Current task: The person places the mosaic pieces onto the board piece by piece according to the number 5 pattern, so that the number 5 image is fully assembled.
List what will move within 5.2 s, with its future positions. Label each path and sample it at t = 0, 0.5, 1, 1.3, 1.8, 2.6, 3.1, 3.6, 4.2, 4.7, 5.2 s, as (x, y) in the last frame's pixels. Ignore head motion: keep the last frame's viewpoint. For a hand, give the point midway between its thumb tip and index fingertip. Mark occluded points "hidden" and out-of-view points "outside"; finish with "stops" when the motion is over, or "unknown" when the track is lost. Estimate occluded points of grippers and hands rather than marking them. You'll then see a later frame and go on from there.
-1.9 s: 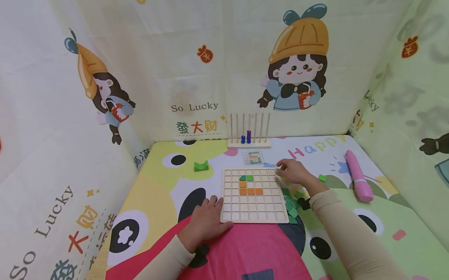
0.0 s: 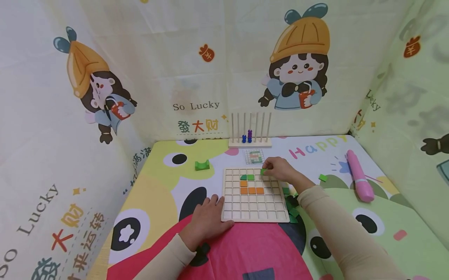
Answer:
light green square tile: (264, 171) (257, 176) stops
light green square tile: (299, 194) (299, 194) (299, 194) (299, 194) (299, 194) (299, 194) (297, 193) (286, 183) (267, 175) stops
right hand: (264, 172) (259, 176) (258, 177) (259, 176) (276, 175) (301, 197) (300, 196) (287, 184) (269, 175) stops

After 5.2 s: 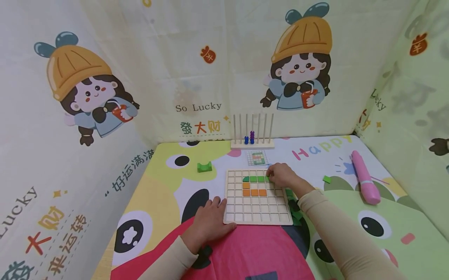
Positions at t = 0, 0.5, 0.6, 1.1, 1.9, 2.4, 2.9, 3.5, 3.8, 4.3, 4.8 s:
yellow square tile: hidden hidden hidden (290, 180) (286, 178) (278, 179) (269, 190) stops
right hand: (270, 178) (276, 173) (281, 171) (290, 180) (287, 179) (278, 181) (269, 190) (268, 191) (267, 192) (278, 184) (290, 193)

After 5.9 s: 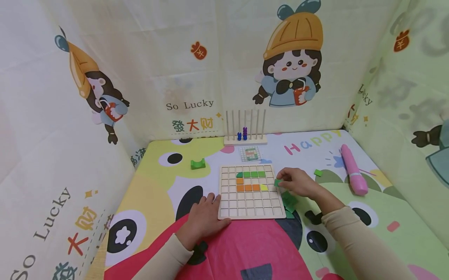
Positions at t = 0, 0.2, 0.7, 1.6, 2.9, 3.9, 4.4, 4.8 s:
dark green square tile: (277, 183) (273, 185) (265, 191) (264, 194) stops
dark green square tile: hidden hidden hidden hidden (287, 196) (286, 195) (281, 193) (269, 199)
right hand: (279, 184) (275, 186) (267, 191) (266, 195) (287, 190) (289, 198) (282, 196) (270, 201)

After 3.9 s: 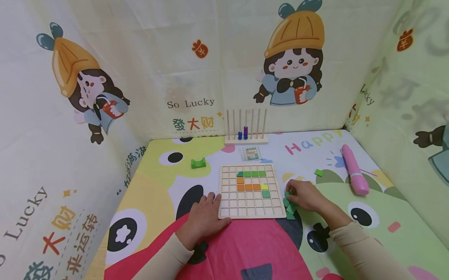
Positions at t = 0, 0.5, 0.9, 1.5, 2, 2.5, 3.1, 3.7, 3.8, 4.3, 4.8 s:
dark green square tile: (287, 194) (281, 193) (269, 199) stops
right hand: (289, 197) (282, 196) (270, 201) (269, 203) (268, 204) (270, 198) (287, 193) (288, 207) (288, 207) (290, 206) (289, 199)

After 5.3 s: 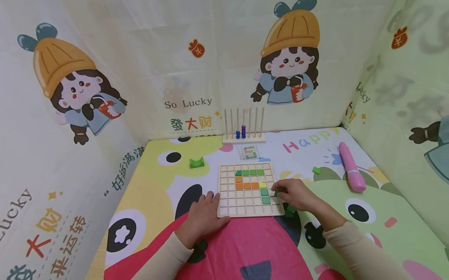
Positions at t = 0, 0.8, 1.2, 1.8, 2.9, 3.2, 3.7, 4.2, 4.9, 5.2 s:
dark green rounded corner tile: (276, 193) (266, 206) stops
dark green square tile: hidden hidden hidden hidden (296, 204) (296, 203) (298, 203) (294, 201) (261, 205) (258, 207)
right hand: (276, 195) (267, 208) (267, 209) (266, 208) (300, 206) (300, 206) (301, 207) (297, 204) (264, 207) (261, 208)

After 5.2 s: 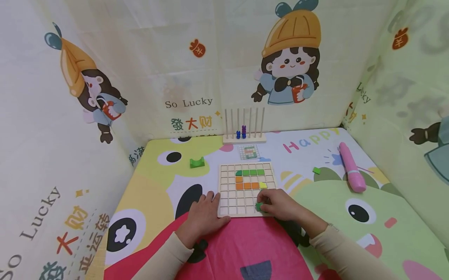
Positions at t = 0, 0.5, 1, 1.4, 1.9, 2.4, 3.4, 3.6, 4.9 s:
dark green square tile: (291, 209) (291, 209) (291, 209) (291, 209) (291, 209) (292, 209) (290, 204) (284, 201) (250, 209)
right hand: (261, 208) (260, 210) (260, 208) (271, 199) (292, 208) (293, 212) (292, 207) (285, 204) (253, 209)

